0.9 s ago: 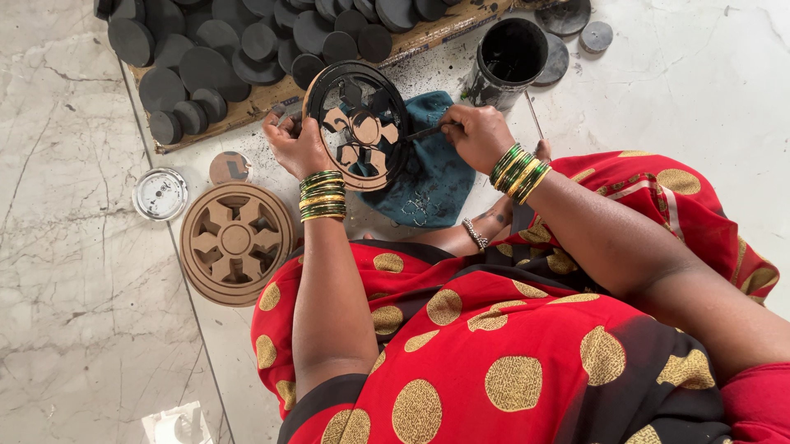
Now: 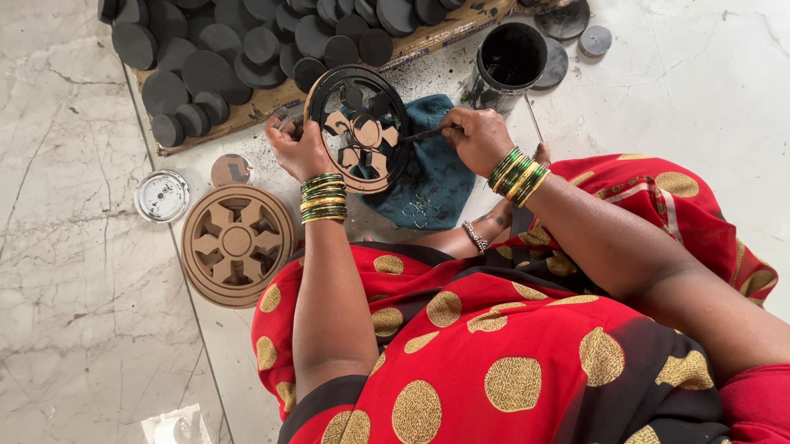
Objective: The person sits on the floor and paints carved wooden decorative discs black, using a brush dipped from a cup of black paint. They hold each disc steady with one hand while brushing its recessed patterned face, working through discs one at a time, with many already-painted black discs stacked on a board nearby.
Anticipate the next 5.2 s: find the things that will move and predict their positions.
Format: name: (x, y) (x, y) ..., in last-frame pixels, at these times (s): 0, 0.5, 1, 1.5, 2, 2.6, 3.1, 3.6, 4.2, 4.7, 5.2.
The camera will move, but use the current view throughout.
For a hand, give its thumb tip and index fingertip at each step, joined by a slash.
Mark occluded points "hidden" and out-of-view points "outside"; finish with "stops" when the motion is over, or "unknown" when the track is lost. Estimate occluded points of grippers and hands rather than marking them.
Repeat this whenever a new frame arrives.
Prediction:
black paintbrush: (433, 132) (431, 116) (433, 145) (518, 43) (521, 61) (529, 50) (528, 48) (533, 47) (576, 30) (474, 74) (428, 115)
right hand: (445, 131)/(444, 126) (442, 124)/(436, 117) (440, 142)/(439, 142) (532, 38)/(531, 41) (516, 65)/(513, 59) (520, 41)/(521, 37) (518, 32)/(529, 39) (535, 23)/(541, 28) outside (514, 37)/(511, 44) (446, 107)/(443, 105)

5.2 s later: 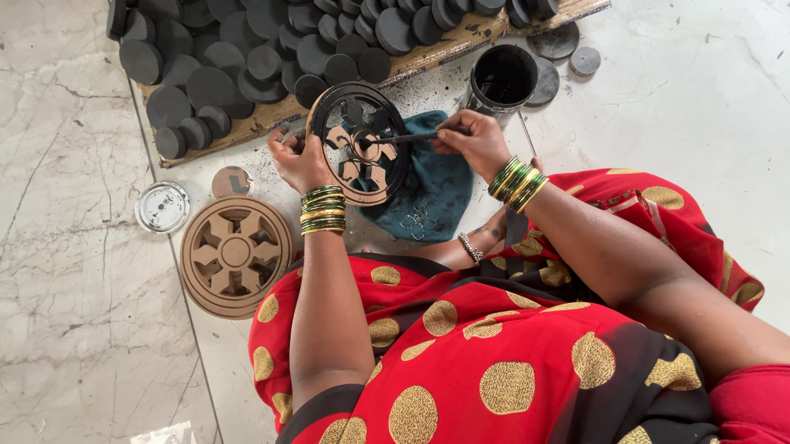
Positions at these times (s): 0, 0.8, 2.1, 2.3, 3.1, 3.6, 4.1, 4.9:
black paintbrush: (422, 137) (418, 148) (415, 151) (412, 163) (417, 156) stops
right hand: (440, 130)/(437, 128) (431, 158)/(426, 147) (428, 162)/(428, 152) (425, 170)/(422, 158) (427, 165)/(426, 154) stops

